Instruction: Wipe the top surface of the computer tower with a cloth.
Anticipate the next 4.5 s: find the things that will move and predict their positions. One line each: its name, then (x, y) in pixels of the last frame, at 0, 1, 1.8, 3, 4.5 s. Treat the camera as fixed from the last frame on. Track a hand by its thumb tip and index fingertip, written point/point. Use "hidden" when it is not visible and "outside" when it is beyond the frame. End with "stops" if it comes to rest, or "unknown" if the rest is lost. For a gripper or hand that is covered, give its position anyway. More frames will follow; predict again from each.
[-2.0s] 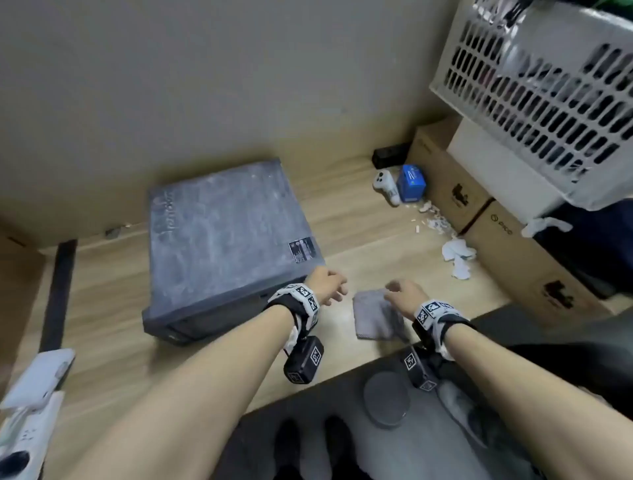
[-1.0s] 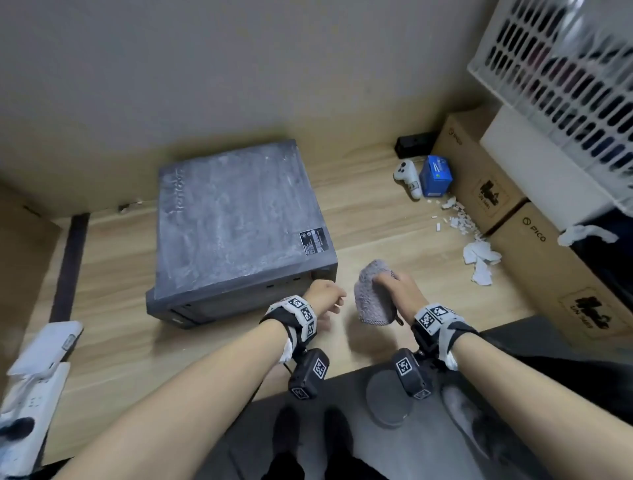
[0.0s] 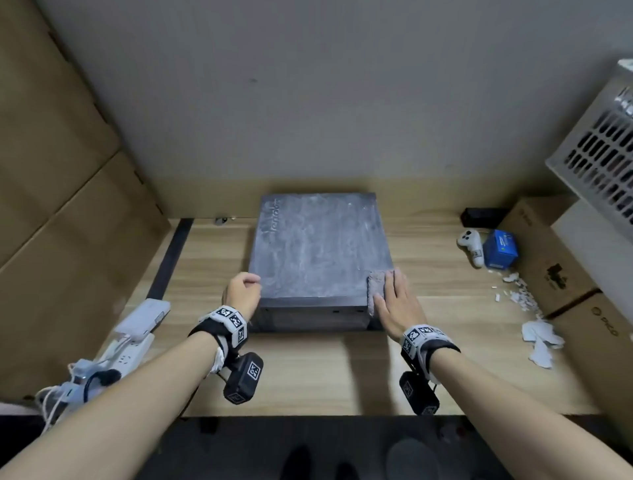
gray cloth: (380, 293) (257, 287) (372, 289) (372, 273) (255, 276)
left hand: (257, 287)/(262, 282) (204, 303)/(212, 293) (252, 283)/(249, 289) (269, 280)/(249, 281) (230, 278)/(236, 278)
right hand: (378, 294)/(392, 274) (230, 304)/(237, 281) (366, 286)/(385, 274) (364, 270)/(381, 257) (248, 293)/(254, 270)

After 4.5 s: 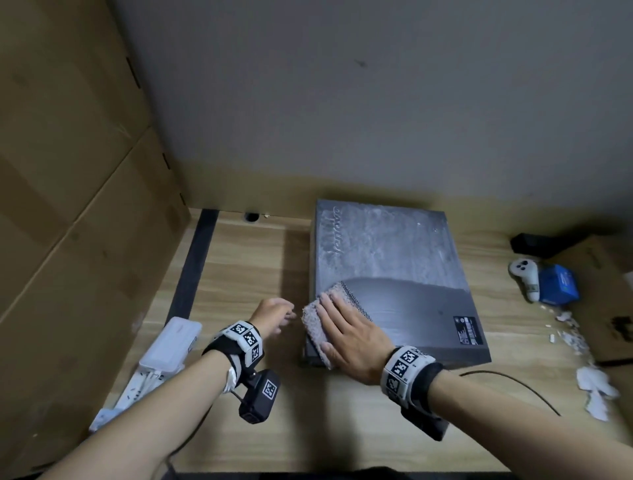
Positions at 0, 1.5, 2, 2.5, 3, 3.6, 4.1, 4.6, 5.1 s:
gray cloth: (327, 317) (448, 289) (355, 279) (409, 286) (406, 300) (340, 270) (445, 289) (451, 284) (442, 248)
left hand: (290, 311)/(296, 311) (331, 275)/(289, 244) (306, 259)/(292, 261) (319, 264)/(299, 248) (313, 279)/(295, 270) (309, 261)/(302, 245) (353, 281)/(355, 259) (367, 291)/(363, 264) (363, 302)/(363, 265)
right hand: (323, 341)/(323, 306) (441, 290)/(461, 276) (337, 303)/(335, 274) (411, 291)/(406, 267) (386, 321)/(387, 290) (341, 278)/(341, 250) (440, 291)/(451, 270) (438, 293)/(444, 273) (430, 255)/(436, 238)

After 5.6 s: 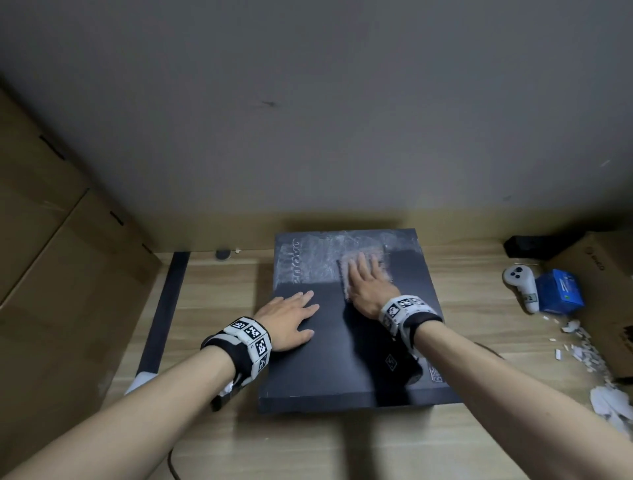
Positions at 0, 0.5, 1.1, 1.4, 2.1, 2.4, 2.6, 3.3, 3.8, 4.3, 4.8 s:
gray cloth: (361, 271) (291, 272) (285, 303) (281, 254) (356, 244) (403, 248) (404, 246) (401, 265) (326, 253) (386, 251) (340, 239)
left hand: (313, 329)/(318, 299) (236, 329)/(240, 307) (256, 313)/(262, 308) (256, 294)/(258, 280) (292, 272)/(289, 245) (300, 282)/(290, 239) stops
right hand: (352, 286)/(354, 261) (283, 290)/(286, 268) (279, 326)/(274, 294) (266, 269)/(274, 250) (351, 256)/(355, 235) (393, 259)/(403, 240) (394, 257)/(404, 237) (395, 283)/(396, 257) (317, 271)/(315, 249) (382, 267)/(386, 240) (331, 256)/(333, 233)

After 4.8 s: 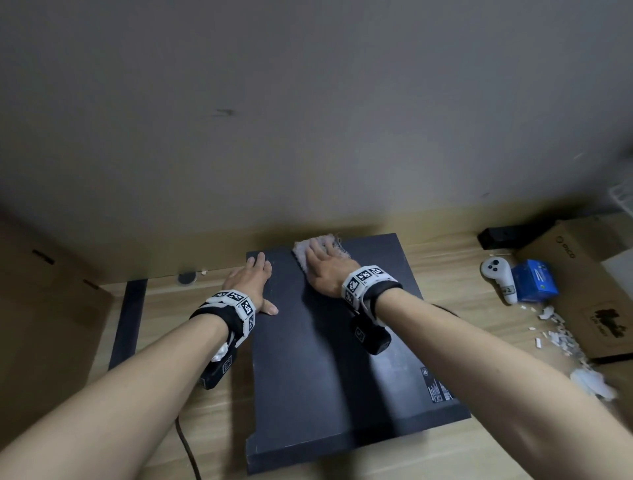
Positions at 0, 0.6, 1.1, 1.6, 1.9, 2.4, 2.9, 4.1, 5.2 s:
gray cloth: (318, 253) (393, 267) (398, 276) (382, 241) (360, 258) (271, 286) (259, 310) (270, 276) (262, 402)
left hand: (277, 310)/(267, 258) (276, 310)/(267, 260) (275, 311)/(265, 259) (274, 311)/(265, 258) (276, 311)/(265, 257) (246, 334)/(227, 290) (226, 328)/(219, 301) (236, 329)/(231, 304) (214, 440)/(222, 413)
right hand: (311, 273)/(310, 246) (394, 283)/(404, 269) (392, 284)/(408, 289) (374, 251)/(390, 236) (345, 272)/(352, 252) (267, 313)/(260, 285) (253, 331)/(251, 302) (268, 299)/(266, 283) (260, 436)/(240, 410)

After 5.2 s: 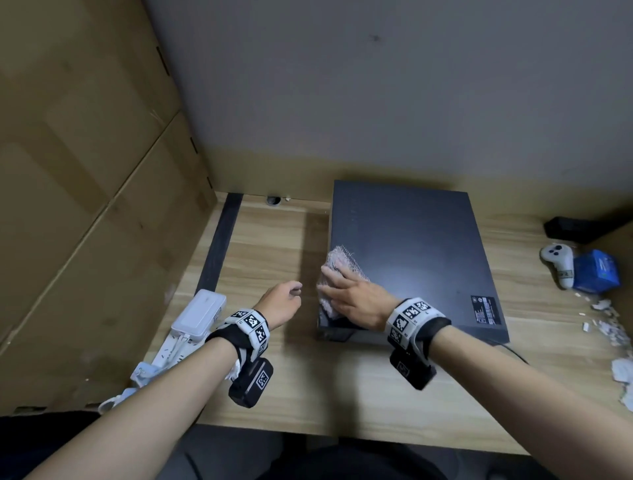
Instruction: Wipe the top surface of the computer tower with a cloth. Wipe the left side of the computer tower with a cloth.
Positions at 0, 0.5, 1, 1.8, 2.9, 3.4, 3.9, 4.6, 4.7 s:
gray cloth: (339, 278) (331, 307) (433, 319) (491, 317) (340, 225) (323, 289) (329, 309) (314, 317) (314, 315)
left hand: (296, 299)/(301, 287) (298, 307)/(307, 296) (330, 313)/(326, 286) (404, 305)/(408, 279) (313, 262)/(304, 242) (296, 301)/(305, 290) (321, 316)/(322, 299) (305, 321)/(315, 324) (301, 317)/(312, 317)
right hand: (334, 300)/(320, 282) (333, 348)/(320, 322) (437, 343)/(421, 309) (482, 333)/(483, 307) (340, 247)/(331, 234) (321, 315)/(315, 308) (348, 299)/(334, 285) (359, 319)/(343, 299) (354, 318)/(341, 297)

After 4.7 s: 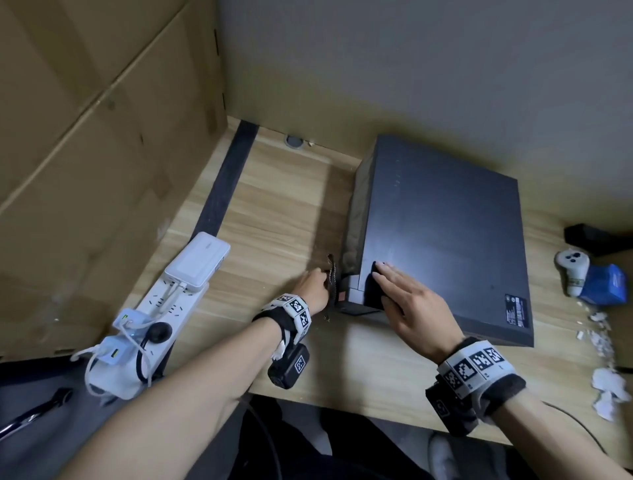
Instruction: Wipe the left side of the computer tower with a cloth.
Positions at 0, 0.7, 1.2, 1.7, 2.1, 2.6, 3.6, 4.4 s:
gray cloth: (331, 285) (367, 301) (349, 296) (345, 305) (358, 290) (348, 276) (364, 248) (356, 281)
left hand: (318, 286)/(327, 286) (350, 292)/(350, 294) (337, 296)/(335, 293) (345, 296)/(343, 296) (353, 285)/(359, 290) (341, 267)/(332, 262) (359, 244)/(369, 231) (356, 281)/(364, 272)
right hand: (386, 300)/(375, 274) (414, 293)/(399, 265) (410, 289)/(396, 270) (407, 283)/(401, 271) (396, 239)/(391, 207) (390, 246)/(389, 207) stops

